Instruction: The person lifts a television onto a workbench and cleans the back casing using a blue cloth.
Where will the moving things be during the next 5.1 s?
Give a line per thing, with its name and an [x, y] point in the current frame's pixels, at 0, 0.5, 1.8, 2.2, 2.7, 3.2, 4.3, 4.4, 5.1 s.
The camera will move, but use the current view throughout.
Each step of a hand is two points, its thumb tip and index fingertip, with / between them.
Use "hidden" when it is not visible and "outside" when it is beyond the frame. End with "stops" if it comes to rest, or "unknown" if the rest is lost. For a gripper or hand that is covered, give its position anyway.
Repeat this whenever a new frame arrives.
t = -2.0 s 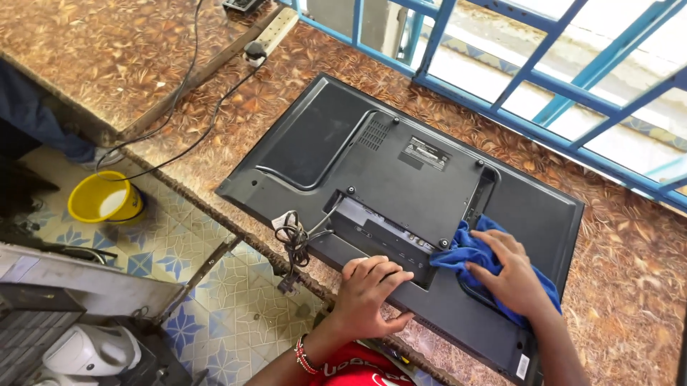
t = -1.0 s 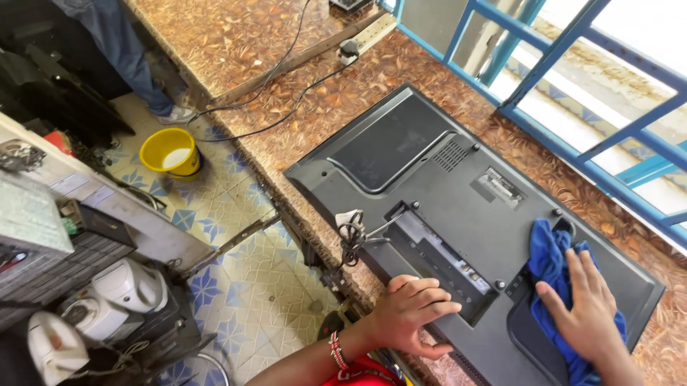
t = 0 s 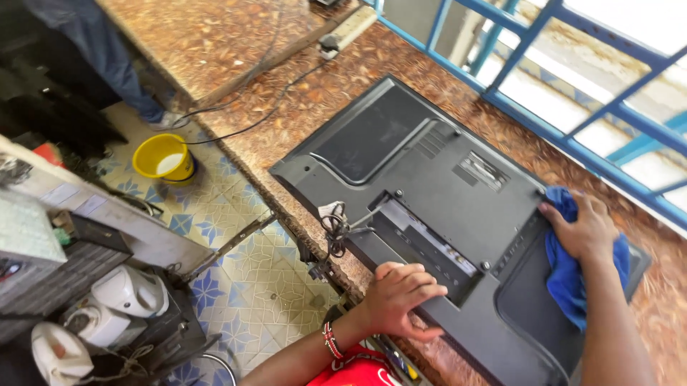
blue cloth: [574, 263] [545, 334] [583, 368] [578, 364] [504, 327] [508, 330] [493, 357] [479, 351] [375, 273]
left hand: [444, 332]/[442, 288] [448, 328]/[447, 287] [442, 329]/[444, 290] [448, 330]/[445, 292] [443, 332]/[438, 289] [446, 331]/[443, 289] [306, 245]/[311, 232] [286, 223]/[287, 207] [286, 180]/[286, 166]
right hand: [547, 204]/[571, 192] [546, 345]/[531, 326] [581, 377]/[615, 354] outside/[547, 367] [505, 361]/[521, 333] [459, 303]/[506, 292] outside/[457, 341] [477, 378]/[444, 332] [368, 289]/[344, 250]

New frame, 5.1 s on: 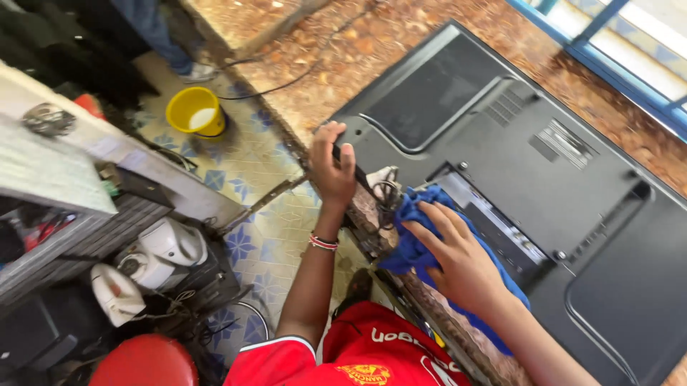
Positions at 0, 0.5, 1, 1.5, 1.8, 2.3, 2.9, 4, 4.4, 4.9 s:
blue cloth: [440, 252] [450, 262] [448, 262] [445, 259] [444, 257] [473, 280] [524, 323] [566, 321] [552, 315] [541, 308]
right hand: [429, 267]/[407, 226] [446, 274]/[461, 227] [435, 255]/[469, 247] [408, 238]/[435, 203] [408, 239]/[433, 203] [466, 298]/[498, 273] [538, 379]/[545, 320] [459, 277]/[500, 243] [486, 289]/[517, 260] [508, 280]/[527, 257]

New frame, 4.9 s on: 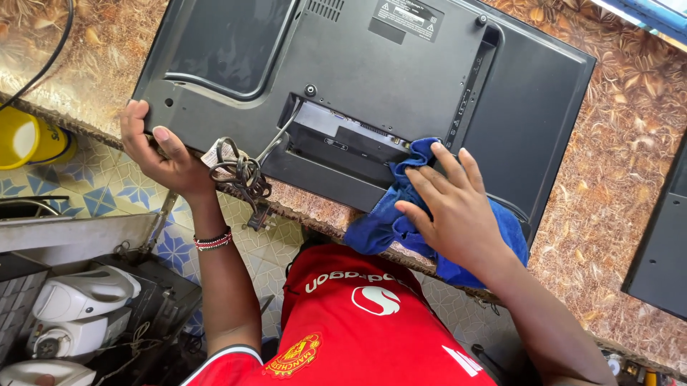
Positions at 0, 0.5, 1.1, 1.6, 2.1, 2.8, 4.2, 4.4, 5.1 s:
blue cloth: [435, 214] [435, 210] [456, 209] [448, 211] [459, 213] [417, 235] [427, 223] [437, 220] [480, 229]
left hand: [152, 130]/[143, 106] [156, 128]/[144, 105] [156, 127]/[144, 105] [156, 129]/[142, 106] [155, 129]/[144, 106] [154, 129]/[141, 108] [158, 133]/[154, 110] [162, 133]/[157, 110] [167, 132]/[159, 108]
right hand: [398, 202]/[409, 168] [383, 213]/[383, 176] [348, 218]/[369, 156] [306, 222]/[325, 139] [349, 230]/[383, 162] [294, 201]/[289, 121] [305, 153]/[303, 112] [294, 155]/[292, 116] [420, 257]/[450, 224]

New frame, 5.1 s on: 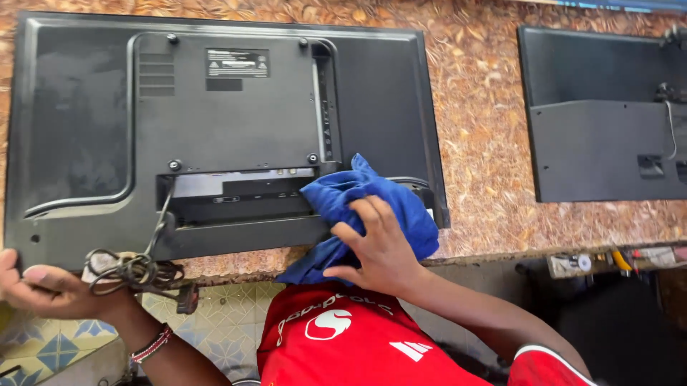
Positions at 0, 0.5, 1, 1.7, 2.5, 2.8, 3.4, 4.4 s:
blue cloth: [365, 220] [409, 220] [456, 225] [446, 192] [382, 164] [345, 120] [354, 124] [258, 54]
left hand: [25, 275]/[13, 255] [34, 281]/[56, 298] [38, 278]/[57, 288] [32, 280]/[35, 275] [29, 273]/[18, 253] [26, 271]/[14, 253] [16, 277]/[7, 258] outside
right hand: [325, 269]/[339, 227] [418, 213]/[433, 193] [485, 196]/[493, 181] [431, 201]/[455, 178] [366, 173]/[369, 141] [342, 136]/[335, 104] [352, 150]/[332, 131] [188, 66]/[207, 13]

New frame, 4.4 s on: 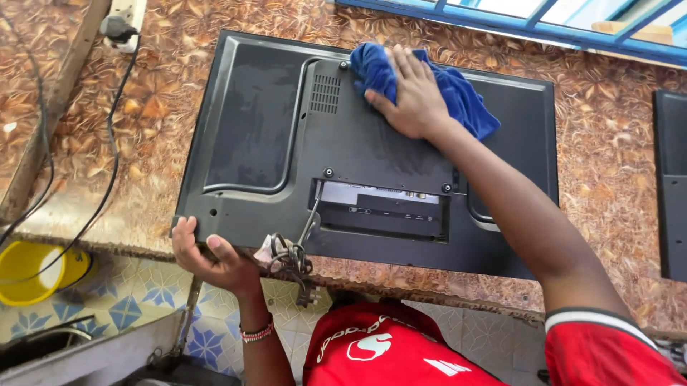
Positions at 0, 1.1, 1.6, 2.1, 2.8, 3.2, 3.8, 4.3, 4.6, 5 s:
blue cloth: [424, 91] [365, 124] [332, 98] [341, 78] [336, 151] [351, 98] [337, 98] [286, 130] [268, 80] [242, 112]
left hand: [205, 239]/[193, 222] [208, 236]/[189, 218] [204, 238]/[188, 220] [197, 241]/[180, 220] [199, 243]/[179, 223] [193, 247]/[176, 226] [193, 244]/[177, 224] [191, 249]/[175, 227] [192, 250]/[177, 229] [201, 248]/[179, 226]
right hand: [366, 94]/[386, 52] [341, 178]/[315, 135] [308, 132]/[293, 95] [284, 64]/[302, 44] [303, 147]/[302, 117] [299, 39]/[329, 50] [268, 76]/[290, 62] [233, 164]/[236, 102] [197, 60]/[233, 33] [217, 145]/[204, 105]

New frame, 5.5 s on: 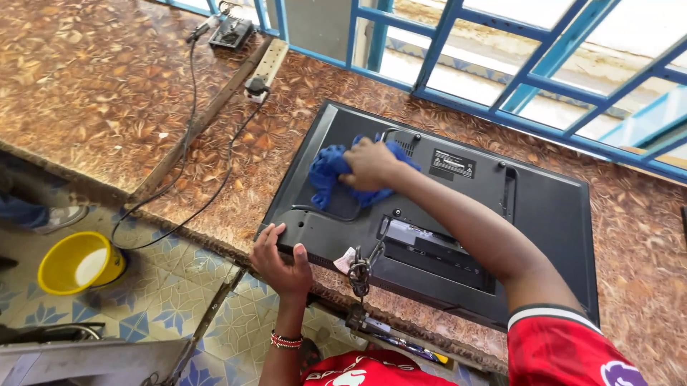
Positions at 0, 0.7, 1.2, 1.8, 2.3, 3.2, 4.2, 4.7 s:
blue cloth: [349, 175] [312, 211] [283, 222] [297, 228] [297, 227] [296, 223] [331, 228] [351, 226]
left hand: [302, 246]/[283, 228] [296, 246]/[262, 226] [297, 243]/[239, 234] [301, 255]/[249, 232] [266, 248]/[237, 240] [271, 250]/[252, 238] [281, 251]/[266, 228] [278, 250]/[268, 227]
right hand: [340, 181]/[353, 166] [284, 225]/[299, 208] [267, 243]/[278, 229] [314, 248]/[310, 251] [302, 266]/[268, 235] [280, 254]/[270, 229] [343, 265]/[323, 213] [371, 236]/[351, 217]

